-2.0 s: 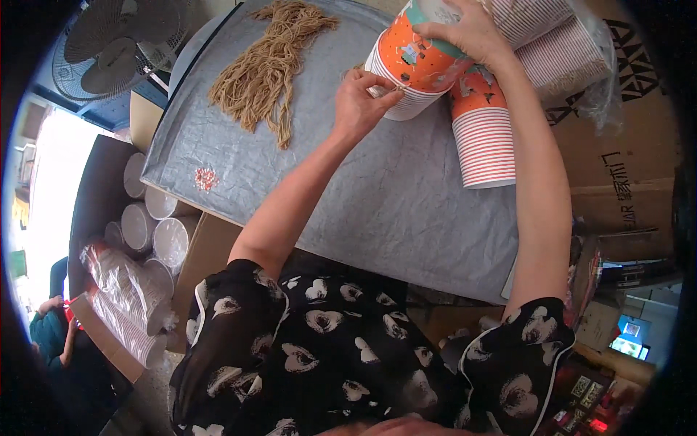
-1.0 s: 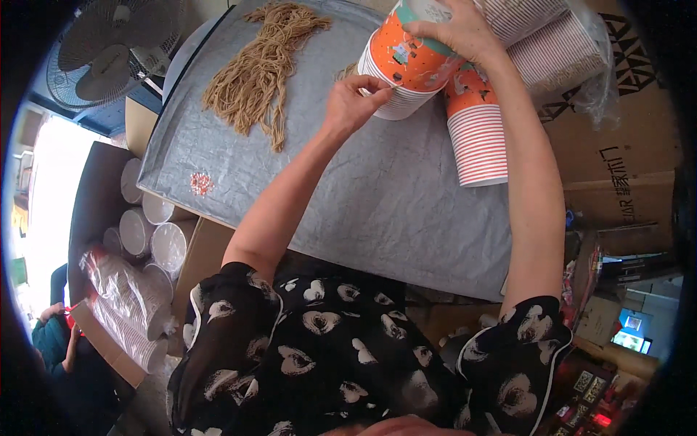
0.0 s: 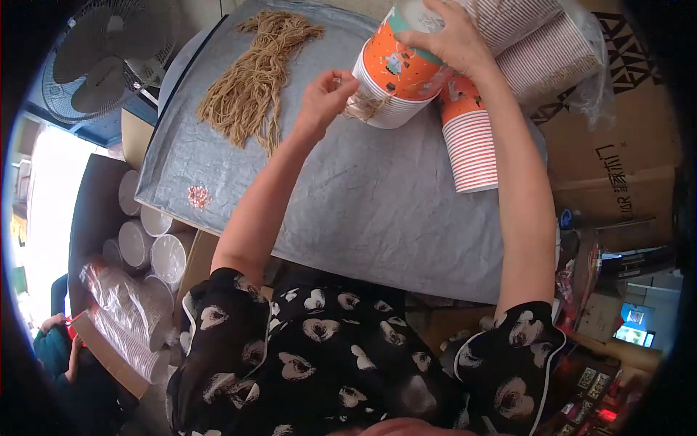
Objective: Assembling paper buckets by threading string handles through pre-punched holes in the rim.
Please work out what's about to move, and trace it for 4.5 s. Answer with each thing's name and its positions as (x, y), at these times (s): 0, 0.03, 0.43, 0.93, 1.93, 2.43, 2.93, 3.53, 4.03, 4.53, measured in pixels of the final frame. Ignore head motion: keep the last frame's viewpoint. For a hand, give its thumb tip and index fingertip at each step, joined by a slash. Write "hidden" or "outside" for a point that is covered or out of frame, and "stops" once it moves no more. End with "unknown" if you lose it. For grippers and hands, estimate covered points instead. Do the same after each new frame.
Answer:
orange paper bucket with white interior: hidden hidden hidden hidden (484, 179) (482, 177) (485, 176) (448, 219) (390, 170) (390, 170)
left hand: (362, 85)/(357, 83) (358, 82)/(353, 80) (351, 79)/(352, 87) (310, 51)/(311, 45) (349, 153)/(361, 140) (489, 172)/(490, 164) (489, 175)/(485, 168) (394, 173)/(392, 166) (271, 132)/(268, 129) (273, 127)/(269, 128)
right hand: (405, 41)/(430, 0) (406, 40)/(430, 0) (406, 42)/(430, 1) (400, 34)/outside (457, 236)/(452, 223) (502, 169)/(491, 161) (496, 172)/(486, 169) (450, 258)/(455, 251) (351, 239)/(354, 228) (348, 240)/(347, 232)

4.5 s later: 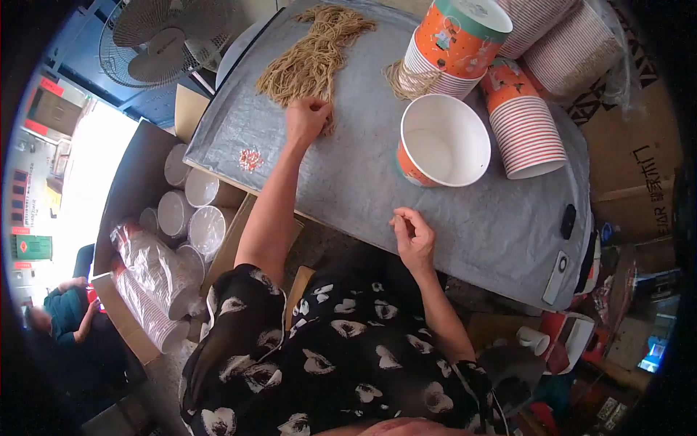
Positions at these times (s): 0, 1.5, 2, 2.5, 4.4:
orange paper bucket with white interior: (442, 142) (442, 142) (442, 142) (442, 142) (413, 187)
single piece of tan twine: hidden (387, 215) (405, 219) hidden (433, 311)
left hand: (330, 105)/(325, 107) (330, 160)/(341, 157) (320, 150)/(328, 143) (399, 205)/(397, 204) (380, 230)/(372, 216)
right hand: (398, 217)/(397, 210) (426, 259)/(423, 259) (469, 271)/(465, 272) (511, 249)/(525, 234) (487, 269)/(491, 255)

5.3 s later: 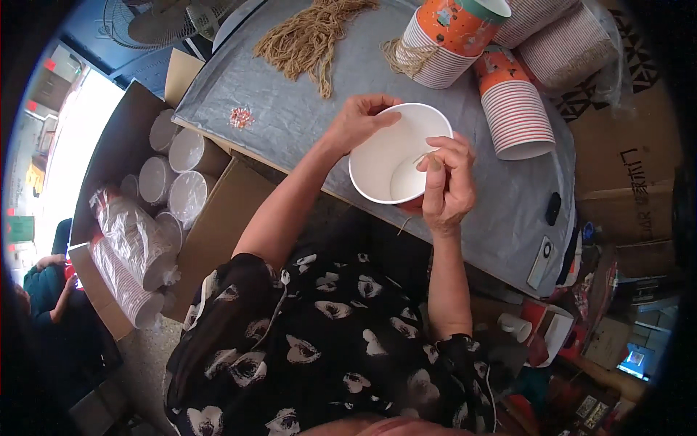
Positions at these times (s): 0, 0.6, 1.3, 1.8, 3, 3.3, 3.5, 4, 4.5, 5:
orange paper bucket with white interior: (399, 154) (395, 154) (418, 126) stops
single piece of tan twine: (414, 213) (414, 214) (421, 216) (432, 196) (420, 208) (421, 204) (417, 206) (414, 211) (419, 206) (453, 200)
left hand: (398, 116)/(404, 110) (398, 114)/(399, 114) (264, 91)/(280, 88) (234, 101)/(234, 98) (399, 209)/(396, 205) (391, 207)/(392, 200) (391, 211)/(389, 208) (395, 226)/(394, 219) (393, 223)/(389, 217) (394, 193)/(393, 186)
right hand: (432, 158)/(432, 156) (422, 163)/(423, 160) (457, 176)/(454, 174) (480, 163)/(480, 157) (415, 213)/(410, 208) (411, 213)/(405, 208) (406, 215)/(402, 210) (405, 222)/(402, 221) (404, 225)/(405, 223) (517, 176)/(514, 171)

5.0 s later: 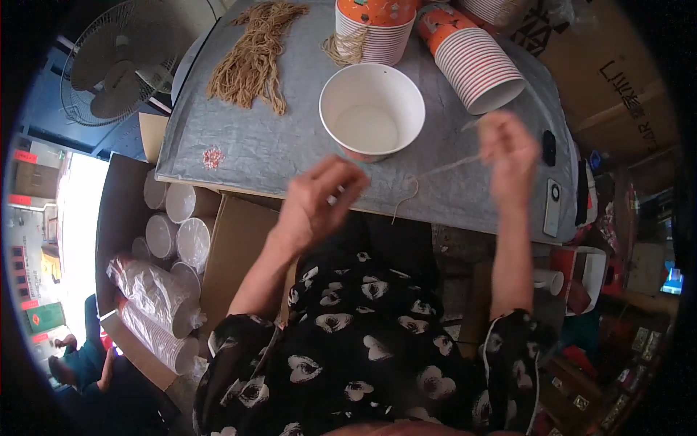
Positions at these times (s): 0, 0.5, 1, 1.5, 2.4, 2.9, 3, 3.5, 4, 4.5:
orange paper bucket with white interior: (371, 111) (367, 124) (373, 148) (376, 148) (370, 129) (362, 118) (359, 118) (358, 110) (349, 106) (349, 106)
single piece of tan twine: (427, 173) (382, 152) (377, 193) (378, 193) (370, 174) (401, 166) (397, 160) (392, 174) (412, 168) (397, 161)
left hand: (362, 185)/(358, 179) (350, 180)/(350, 171) (352, 208)/(356, 200) (351, 206)/(358, 198) (352, 184)/(368, 178) (353, 167)/(370, 158) (352, 165)/(370, 155) (349, 157)/(362, 145) (401, 159)/(419, 148) (385, 158)/(384, 158)
right hand: (486, 127)/(482, 123) (393, 144)/(394, 143) (384, 183)/(386, 185) (385, 182)/(388, 183) (379, 177)/(367, 159) (401, 185)/(400, 174) (386, 177)/(384, 169) (397, 195)/(398, 195) (410, 183)/(411, 183) (409, 165)/(400, 174)

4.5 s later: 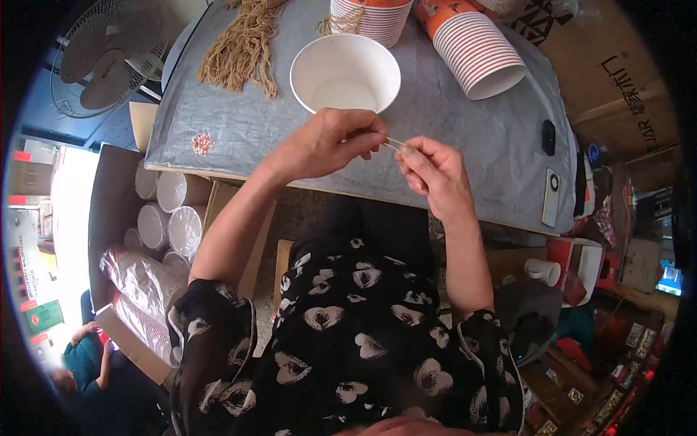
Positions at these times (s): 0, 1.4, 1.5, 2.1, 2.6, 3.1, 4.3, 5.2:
left hand: (381, 140)/(380, 141) (400, 134)/(407, 136) (399, 135)/(405, 136) (389, 141)/(388, 143) (377, 145)/(377, 138) (370, 150)/(372, 142) (364, 143)/(361, 137) (374, 137)/(377, 133)
right hand: (406, 148)/(398, 157) (414, 152)/(414, 149) (414, 153)/(414, 150) (412, 141)/(411, 141) (400, 135)/(394, 137) (397, 135)/(392, 139) (386, 137)/(377, 141) (386, 144)/(389, 140)

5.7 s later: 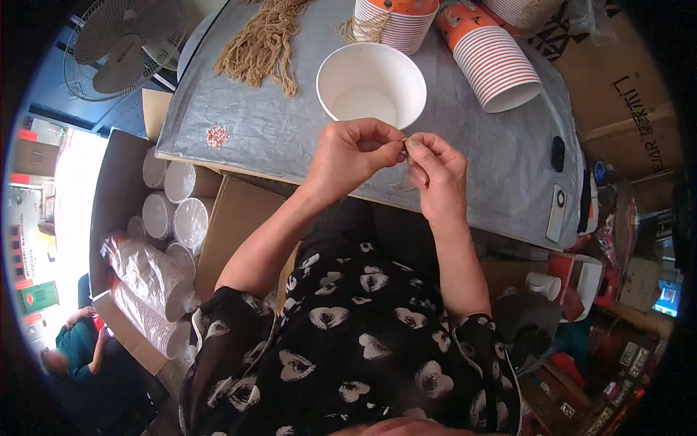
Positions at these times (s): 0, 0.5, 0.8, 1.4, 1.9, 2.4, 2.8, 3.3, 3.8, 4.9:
left hand: (399, 146)/(400, 140) (399, 149)/(400, 147) (397, 151)/(397, 146) (393, 155)/(388, 152) (395, 150)/(390, 148) stops

